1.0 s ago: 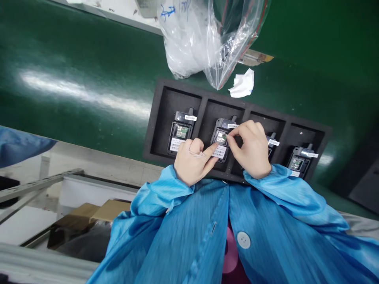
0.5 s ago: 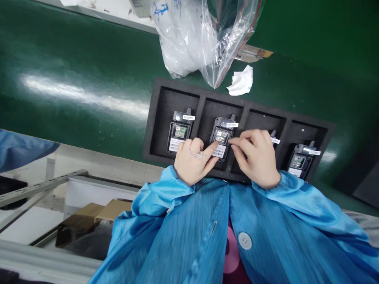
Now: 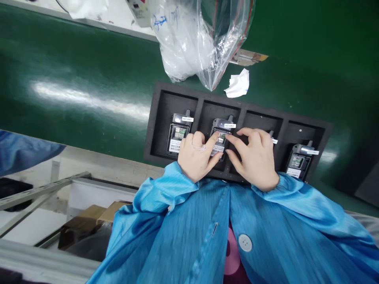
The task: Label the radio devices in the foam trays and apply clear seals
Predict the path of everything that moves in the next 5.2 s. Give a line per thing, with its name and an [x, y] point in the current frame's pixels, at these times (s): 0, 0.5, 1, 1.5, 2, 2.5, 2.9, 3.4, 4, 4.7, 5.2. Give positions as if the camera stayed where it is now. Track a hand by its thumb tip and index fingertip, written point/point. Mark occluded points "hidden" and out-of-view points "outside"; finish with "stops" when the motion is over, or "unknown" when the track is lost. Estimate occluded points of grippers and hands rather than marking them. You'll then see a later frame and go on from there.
black foam tray of radios: [237, 136] [237, 136] [237, 136] [237, 136] [237, 136] [237, 136] [238, 140] [250, 141] [256, 140] stops
bunch of clear seals: [198, 148] [201, 147] [199, 153] [200, 156] [198, 152] [199, 153] [123, 148] [148, 156] [220, 182] [210, 174] [189, 166]
clear rectangular seal: [221, 138] [220, 139] [220, 137] [220, 138] [220, 138] [220, 138] [234, 140] stops
left hand: [221, 154]/[217, 132] [221, 151]/[219, 133] [218, 156]/[217, 139] [218, 160]/[220, 144] [217, 158]/[215, 144] [217, 156]/[213, 145] [157, 136]/[146, 127] [177, 150]/[178, 150] [187, 190]/[198, 196] [185, 191]/[196, 205] [173, 148]/[194, 149]
right hand: [230, 150]/[228, 136] [228, 152]/[226, 135] [230, 157]/[225, 146] [230, 155]/[227, 144] [229, 155]/[225, 147] [228, 151]/[226, 137] [234, 174]/[233, 168] [251, 179]/[249, 175] [230, 177]/[229, 178] [224, 176]/[226, 179] [218, 170]/[217, 170]

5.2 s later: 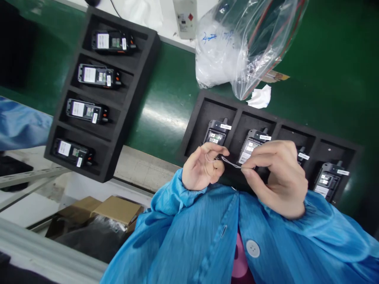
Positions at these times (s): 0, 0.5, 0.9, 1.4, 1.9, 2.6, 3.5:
bunch of clear seals: [212, 164] [173, 146] [174, 150] [188, 155] [189, 154] [189, 155] [194, 145]
clear rectangular seal: [232, 163] [215, 138] stops
left hand: [201, 146]/[218, 150] [202, 151]/[205, 145] [202, 152]/[204, 147] [207, 154]/[210, 143] [208, 155]/[211, 142] [208, 155]/[209, 144] [214, 150]/[212, 133]
right hand: [245, 170]/[245, 170] [222, 135]/[222, 136] [221, 138]/[222, 141] [224, 137]/[224, 138] [225, 146]/[223, 143] [224, 156]/[220, 148] [222, 152]/[220, 136]

